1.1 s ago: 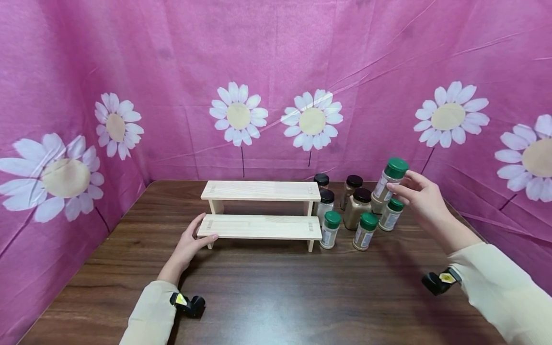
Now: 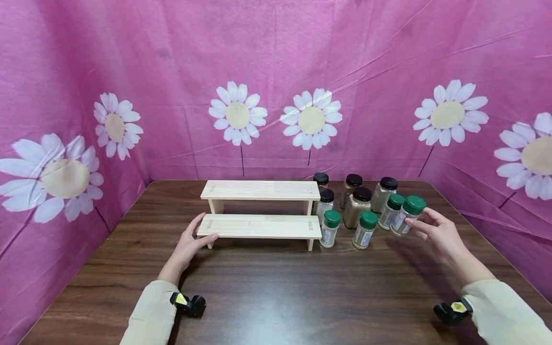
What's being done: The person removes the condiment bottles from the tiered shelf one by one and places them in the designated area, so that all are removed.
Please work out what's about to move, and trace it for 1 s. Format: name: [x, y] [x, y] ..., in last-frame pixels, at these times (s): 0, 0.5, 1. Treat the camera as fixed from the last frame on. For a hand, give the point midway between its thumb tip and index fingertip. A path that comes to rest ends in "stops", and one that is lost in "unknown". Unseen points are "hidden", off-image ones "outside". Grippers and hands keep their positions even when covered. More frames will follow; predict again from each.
green-capped spice bottle: [407, 216] [406, 225] [406, 230]
right hand: [421, 216] [418, 225] [418, 229]

